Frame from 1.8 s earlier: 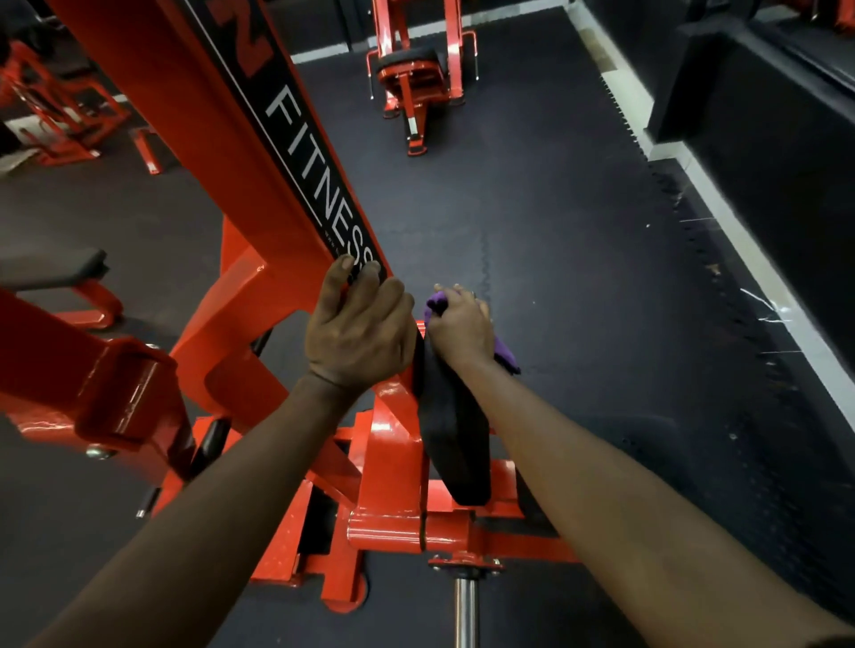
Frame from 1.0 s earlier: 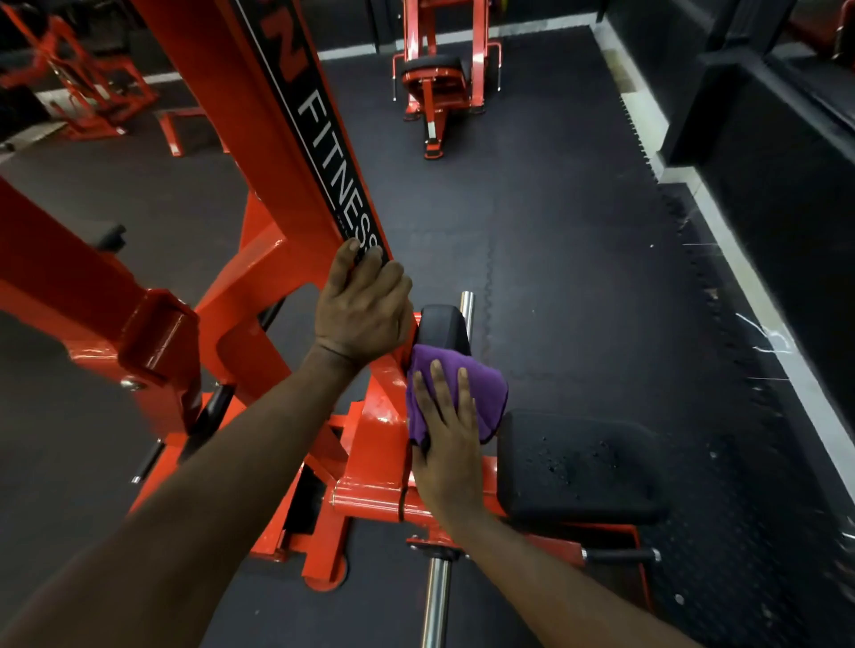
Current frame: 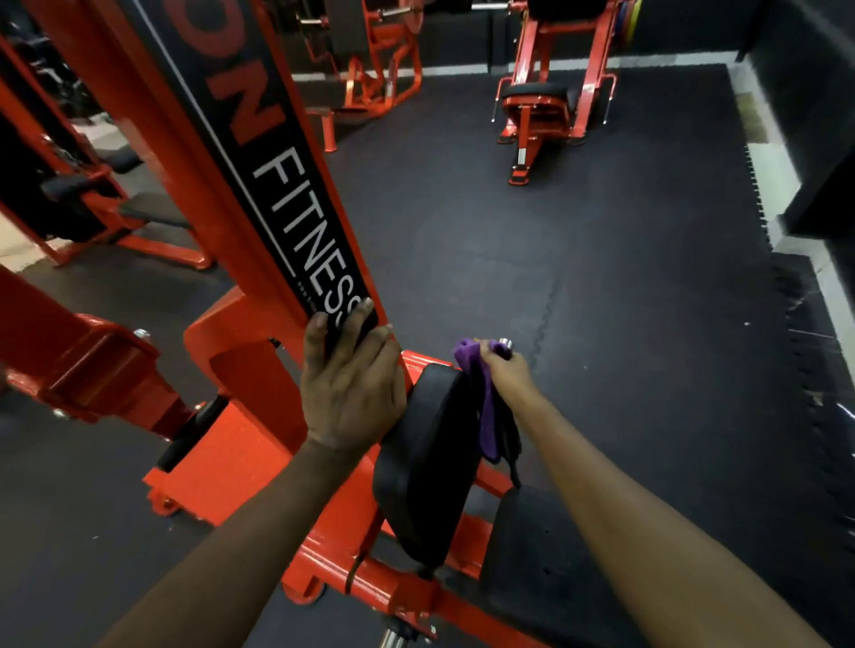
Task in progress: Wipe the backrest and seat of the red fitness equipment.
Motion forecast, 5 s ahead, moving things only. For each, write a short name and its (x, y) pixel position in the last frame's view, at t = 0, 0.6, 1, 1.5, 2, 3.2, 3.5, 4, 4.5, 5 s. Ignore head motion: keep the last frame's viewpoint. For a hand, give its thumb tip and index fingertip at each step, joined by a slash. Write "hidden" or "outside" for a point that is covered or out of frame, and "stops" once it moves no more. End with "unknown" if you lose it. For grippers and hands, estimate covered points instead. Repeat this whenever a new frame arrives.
purple cleaning cloth: (486, 398) (492, 416) (495, 428) (480, 401) (486, 423) (492, 406) (492, 439) (491, 483) (509, 460) (462, 516)
left hand: (377, 351)/(391, 336) (439, 381)/(432, 362) (450, 367)/(444, 367) (450, 369)/(443, 367) (450, 369)/(442, 366) (448, 370)/(440, 367) (449, 369)/(439, 367) (448, 370)/(437, 364) (442, 377)/(438, 364) (412, 520)/(415, 517)
right hand: (479, 342)/(469, 353) (461, 368)/(449, 372) (462, 379)/(455, 386) (467, 390)/(461, 406) (482, 424)/(476, 414) (479, 410)/(473, 400) (480, 416)/(475, 414) (489, 452)/(485, 455) (499, 426)/(496, 433) (446, 454)/(444, 449)

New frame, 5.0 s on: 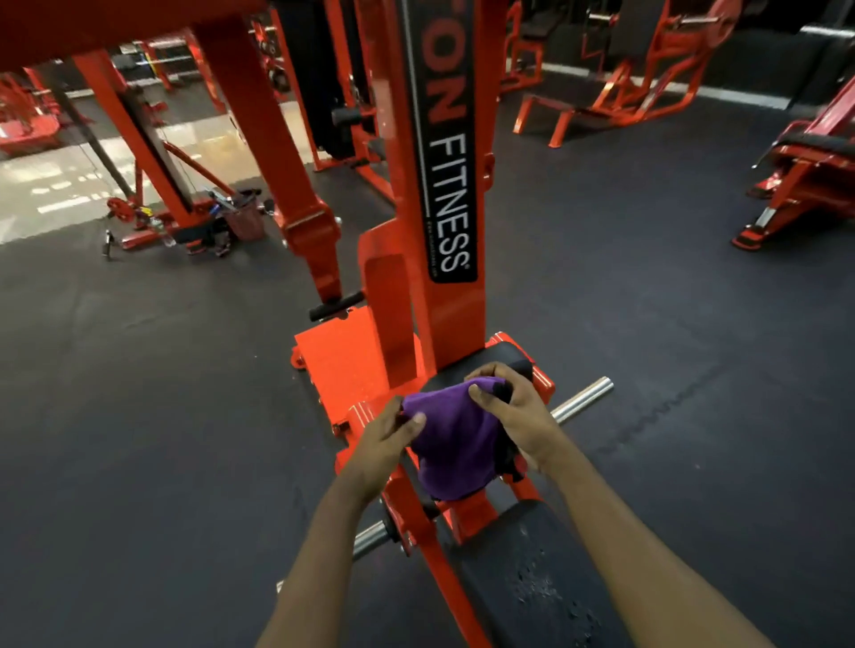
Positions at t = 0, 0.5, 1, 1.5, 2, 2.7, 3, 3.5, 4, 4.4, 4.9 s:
purple cleaning cloth: (456, 437) (375, 470) (437, 398) (445, 427) (425, 419) (451, 495) (434, 483) (438, 502) (493, 445) (548, 481) (453, 501)
left hand: (422, 414)/(426, 416) (385, 406)/(373, 406) (460, 394)/(437, 375) (424, 410)/(411, 391) (432, 411)/(411, 388) (432, 492)/(425, 472) (449, 494)/(422, 469) (430, 498)/(425, 474) (487, 405)/(490, 393) (528, 372)/(535, 356) (524, 377)/(537, 366)
right hand: (469, 392)/(469, 389) (505, 376)/(511, 362) (503, 370)/(509, 347) (500, 369)/(508, 345) (501, 368)/(509, 343) (505, 368)/(510, 344) (505, 368)/(510, 345) (502, 370)/(509, 346) (528, 413)/(508, 412) (560, 464)/(553, 469) (490, 478)/(472, 471)

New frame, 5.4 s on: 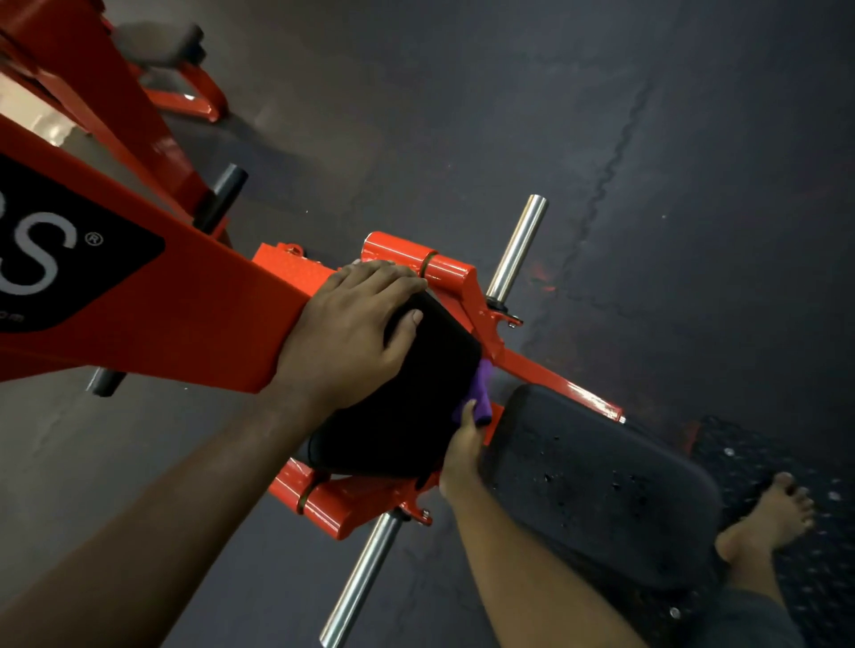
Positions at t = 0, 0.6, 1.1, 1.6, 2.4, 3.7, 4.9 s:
purple cleaning cloth: (478, 397) (491, 362) (478, 388) (480, 365) (365, 361) (816, 503) (615, 455)
left hand: (411, 310)/(419, 282) (413, 307)/(419, 280) (413, 304)/(421, 280) (386, 293)/(395, 278) (183, 453)/(213, 411) outside/(674, 615) (635, 586)/(599, 563)
right hand: (466, 398)/(457, 402) (468, 365)/(467, 367) (467, 393)/(453, 399) (468, 358)/(451, 368) (302, 429)/(297, 364) (801, 463)/(768, 459) (605, 477)/(579, 442)

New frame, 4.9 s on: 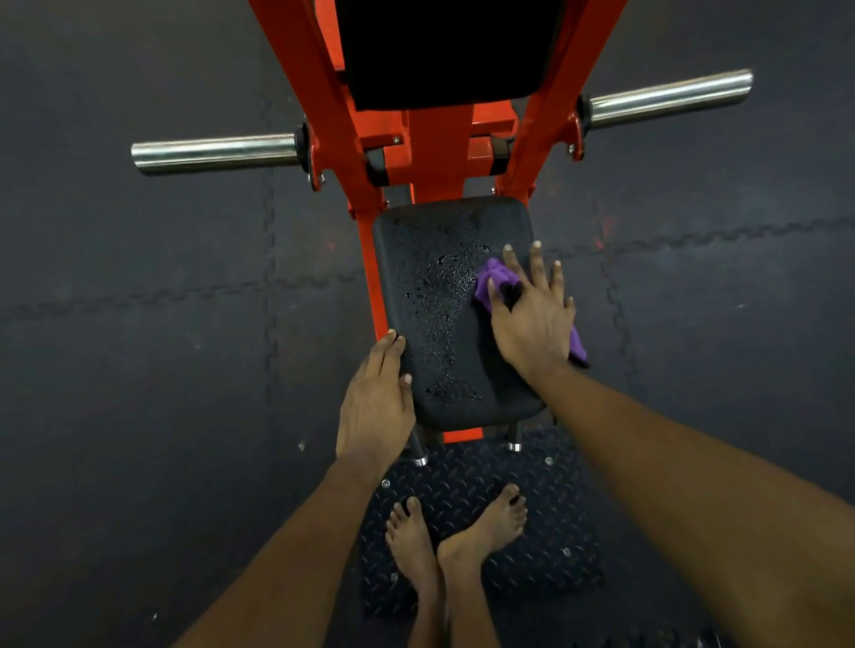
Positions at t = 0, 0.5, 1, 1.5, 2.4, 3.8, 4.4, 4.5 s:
purple cleaning cloth: (514, 297) (518, 358) (513, 306) (519, 219) (507, 219) (439, 208) (444, 251) (463, 250)
left hand: (402, 377)/(399, 339) (398, 376)/(399, 342) (392, 308)/(380, 279) (393, 305)/(377, 270) (395, 315)/(380, 256) (382, 354)/(381, 322) (389, 375)/(385, 341) (391, 377)/(386, 343)
right hand: (486, 298)/(503, 258) (467, 378)/(477, 316) (483, 349)/(483, 287) (474, 209)/(486, 171) (477, 187)/(487, 196) (377, 243)/(369, 217) (406, 304)/(387, 271) (439, 302)/(418, 271)

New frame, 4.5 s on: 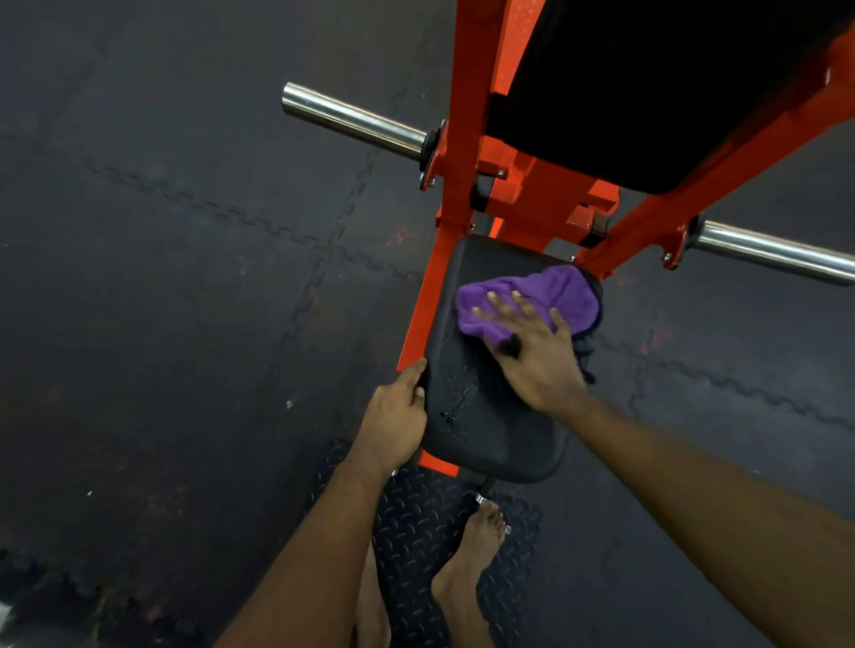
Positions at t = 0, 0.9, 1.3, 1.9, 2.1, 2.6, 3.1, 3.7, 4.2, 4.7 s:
purple cleaning cloth: (532, 305) (525, 340) (563, 379) (505, 414) (473, 439) (477, 362) (470, 365) (467, 374) (470, 357) (495, 269)
left hand: (416, 386)/(425, 354) (387, 407)/(410, 388) (402, 373)/(421, 323) (472, 378)/(462, 384) (459, 368)/(453, 372) (522, 390)/(493, 323) (502, 364)/(482, 317) (499, 374)/(481, 327) (495, 379)/(480, 329) (519, 277)/(510, 242)
right hand: (489, 340)/(483, 304) (458, 342)/(471, 305) (576, 357)/(557, 358) (564, 404)/(557, 388) (547, 410)/(540, 401) (578, 376)/(598, 363) stops

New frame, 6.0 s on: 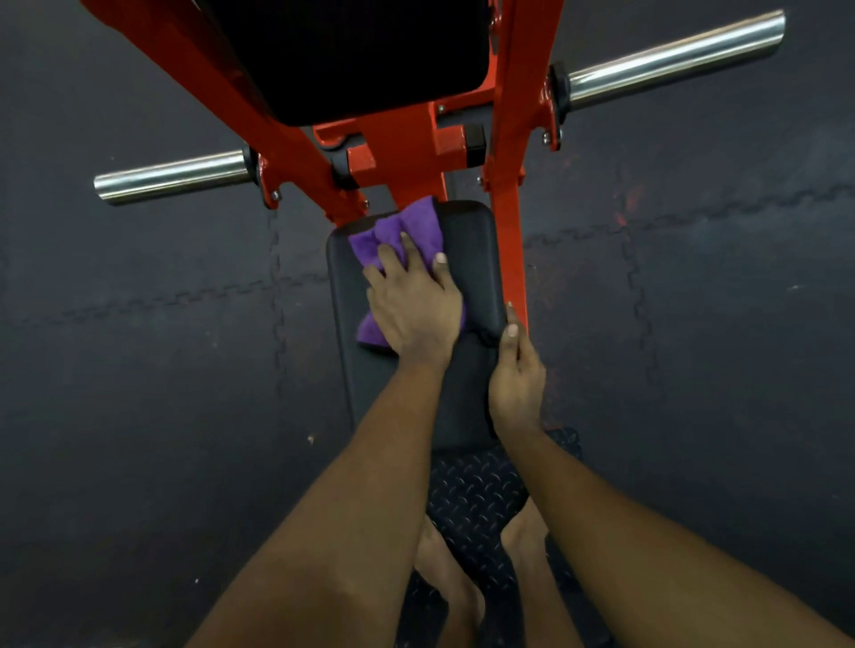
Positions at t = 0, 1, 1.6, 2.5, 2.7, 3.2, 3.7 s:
purple cleaning cloth: (405, 265) (444, 259) (484, 352) (499, 403) (500, 419) (495, 411) (499, 404)
left hand: (434, 259)/(404, 243) (343, 350)/(335, 298) (343, 347)/(337, 298) (375, 336)/(338, 306) stops
right hand: (515, 327)/(502, 308) (404, 254)/(411, 217) (464, 340)/(484, 299) (519, 382)/(522, 374) (524, 386)/(522, 377) (513, 379)/(500, 379) (521, 368)/(520, 367)

